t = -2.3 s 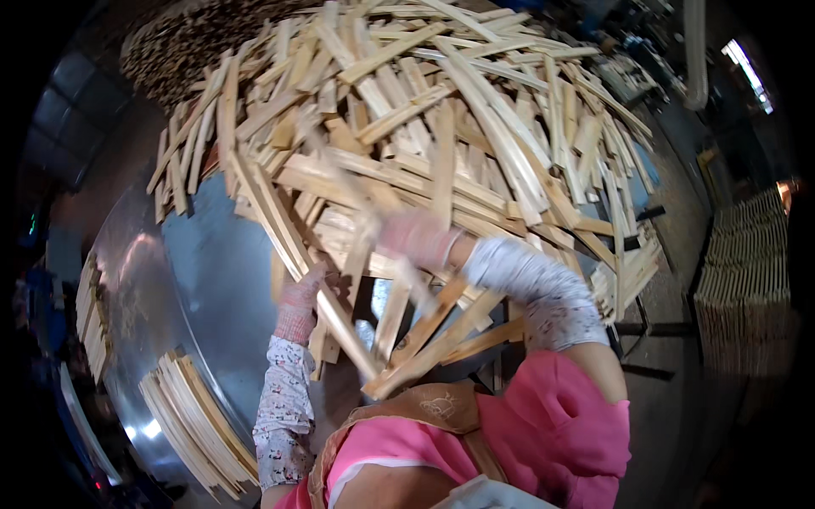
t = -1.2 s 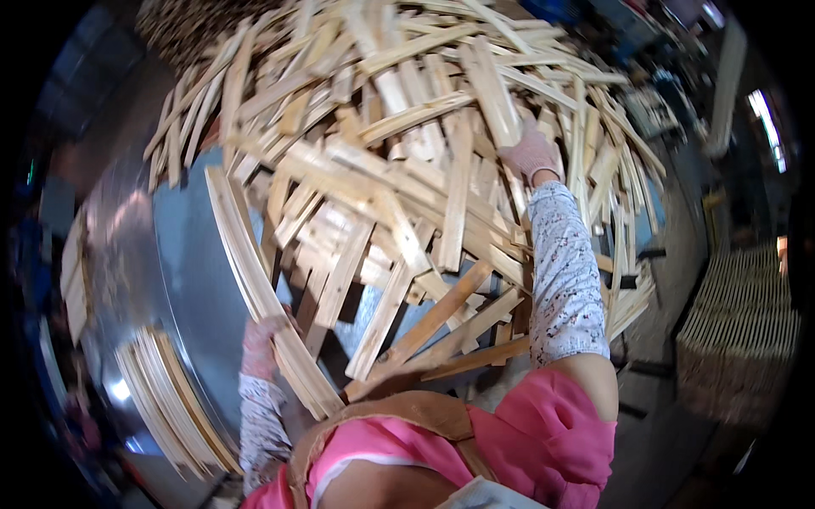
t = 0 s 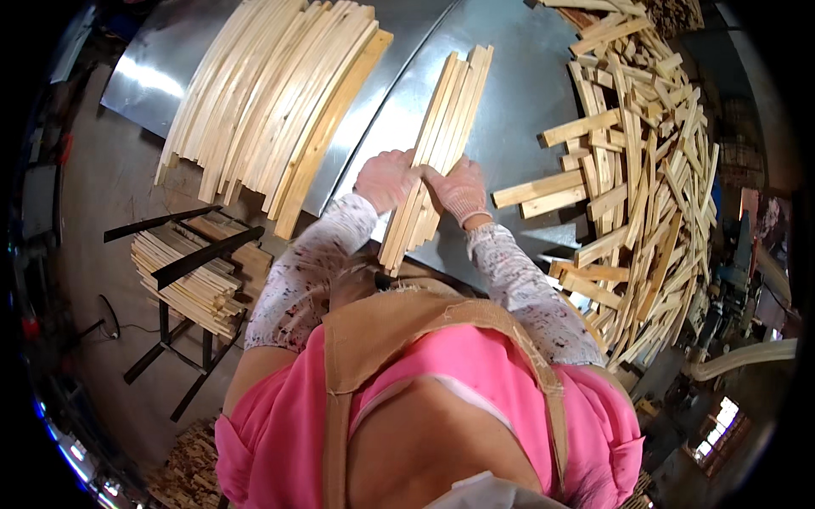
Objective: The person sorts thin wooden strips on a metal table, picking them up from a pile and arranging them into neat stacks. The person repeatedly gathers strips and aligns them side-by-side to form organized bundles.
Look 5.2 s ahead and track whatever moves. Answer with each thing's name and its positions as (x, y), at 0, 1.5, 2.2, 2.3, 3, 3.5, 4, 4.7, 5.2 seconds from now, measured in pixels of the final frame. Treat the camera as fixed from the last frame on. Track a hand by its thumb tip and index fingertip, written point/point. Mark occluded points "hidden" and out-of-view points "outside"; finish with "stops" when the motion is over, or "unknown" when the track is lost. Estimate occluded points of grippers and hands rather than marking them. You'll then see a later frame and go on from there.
orange-brown wooden strip: hidden (601, 267) (408, 128) (407, 128) (383, 129) (362, 112) (343, 123) (638, 280) (567, 407)
cream wooden strip: hidden (583, 243) (418, 136) (422, 132) (400, 130) (383, 114) (379, 134) hidden hidden
tan wooden strip: hidden (552, 273) (438, 152) (431, 145) (410, 144) (388, 122) (389, 143) hidden hidden
golden wooden strip: hidden hidden (479, 161) (479, 161) (479, 161) (479, 161) (437, 169) (407, 167) (407, 167)
left hand: (414, 176)/(404, 155) (517, 255)/(513, 236) (376, 220)/(370, 189) (379, 220)/(375, 198) (355, 202)/(362, 202) (320, 221)/(323, 209) (322, 207)/(323, 193) (554, 299)/(560, 274) (557, 344)/(585, 333)
right hand: (426, 173)/(465, 158) (510, 265)/(506, 256) (418, 189)/(437, 185) (401, 192)/(425, 177) (385, 180)/(390, 166) (354, 188)/(380, 156) (443, 150)/(449, 149) (599, 310)/(595, 298) (563, 407)/(557, 407)

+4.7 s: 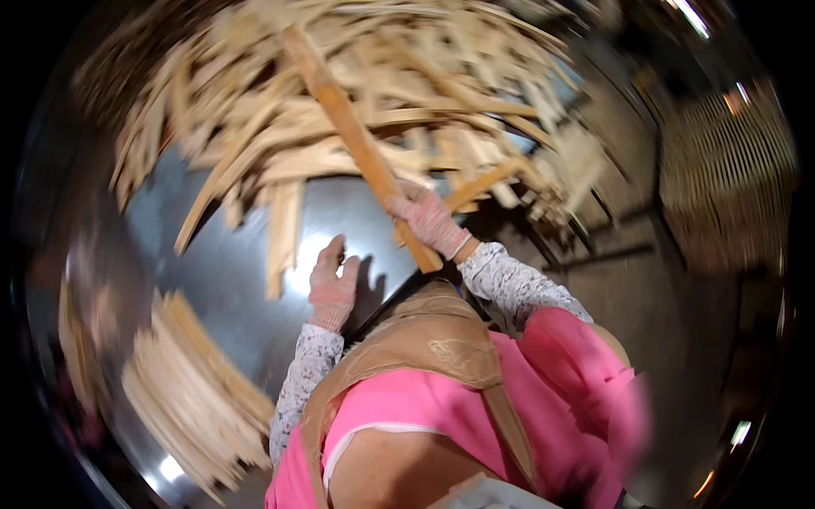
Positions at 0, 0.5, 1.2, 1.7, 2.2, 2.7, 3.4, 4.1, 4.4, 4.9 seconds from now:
orange-brown wooden strip: (360, 146) (591, 211) (599, 196) (599, 196) (599, 196) hidden hidden hidden hidden hidden
long whitish wooden strip: hidden (524, 142) (531, 136) (597, 176) (476, 44) (280, 203) (274, 241) hidden hidden hidden
bundle of tan wooden strips: hidden hidden hidden (505, 122) (486, 35) (274, 248) (256, 265) (258, 259) (249, 282) (235, 300)
amber wooden strip: hidden (487, 118) (502, 126) (491, 127) hidden hidden hidden (244, 329) (243, 326) (190, 375)
left hand: (353, 260)/(338, 241) (461, 235)/(461, 198) (514, 127)/(513, 113) (498, 126)/(507, 107) (499, 25)/(471, 18) (276, 237)/(279, 228) (260, 282)/(265, 277) (242, 334)/(234, 327) (238, 332)/(234, 325) (203, 359)/(182, 355)
right hand: (392, 202)/(389, 195) (587, 217)/(587, 222) (551, 176)/(560, 162) (590, 223)/(600, 212) (500, 68)/(488, 63) (304, 248)/(303, 254) (281, 306)/(280, 282) (290, 276)/(289, 287) (279, 303)/(281, 307) (262, 320)/(268, 328)

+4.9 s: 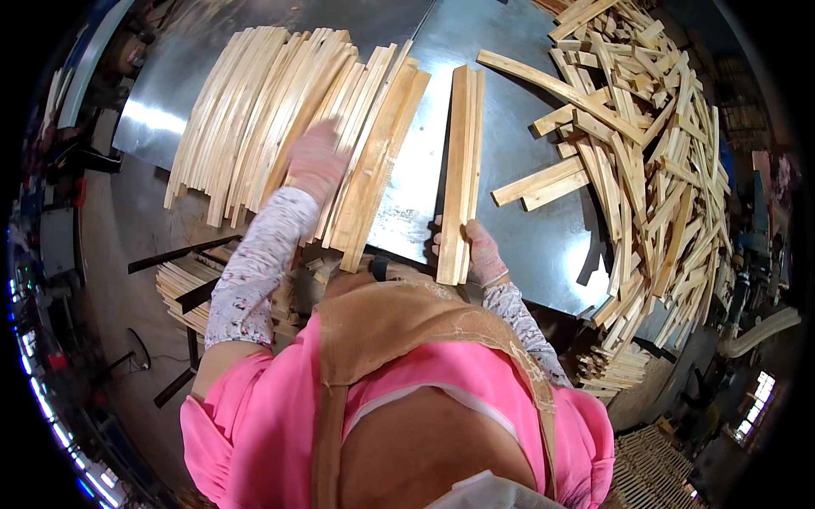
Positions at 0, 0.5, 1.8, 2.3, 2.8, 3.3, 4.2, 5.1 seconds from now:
bundle of tan wooden strips: (461, 174) (480, 173) (445, 147) (233, 82) (208, 48) (175, 52) (184, 43) hidden
amber wooden strip: (309, 140) (282, 119) stops
left hand: (349, 153)/(334, 122) (383, 187)/(375, 162) (352, 209)/(347, 178) (280, 113)/(299, 109) (238, 71)/(255, 69) (186, 71)/(169, 76) (305, 170)/(288, 142) (355, 245)/(345, 228)
right hand: (465, 221)/(444, 221) (462, 229)/(460, 216) (424, 204)/(425, 183) (284, 161)/(311, 107) (271, 106)/(287, 79) (346, 110)/(353, 84) (373, 161)/(395, 137) (388, 161)/(386, 145)

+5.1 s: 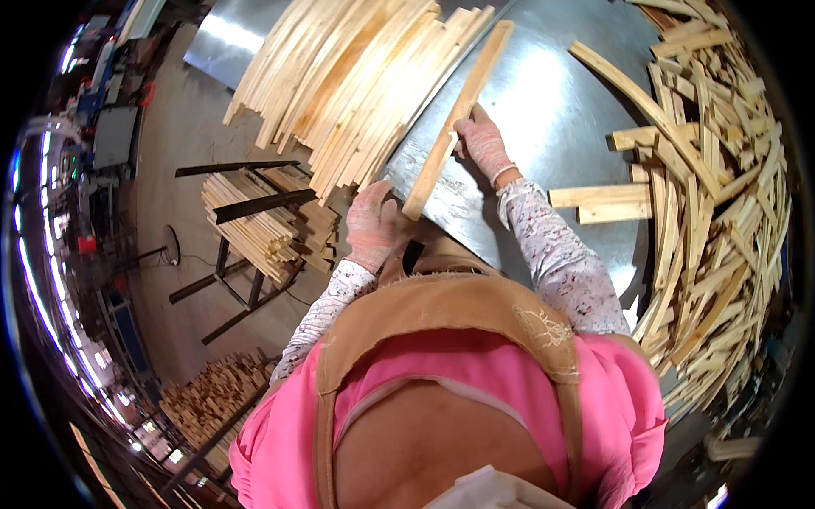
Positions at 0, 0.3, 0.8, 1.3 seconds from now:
light wooden strip: (458, 117) (427, 110) stops
long curved wooden strip: (656, 112) (656, 112) (652, 116) (572, 41)
left hand: (395, 201)/(390, 182) (357, 157)/(344, 140) (328, 116)/(316, 98) (319, 119)/(339, 120)
right hand: (453, 127)/(457, 110) (421, 133)/(438, 114) (641, 125)/(645, 96) (579, 53)/(583, 37)

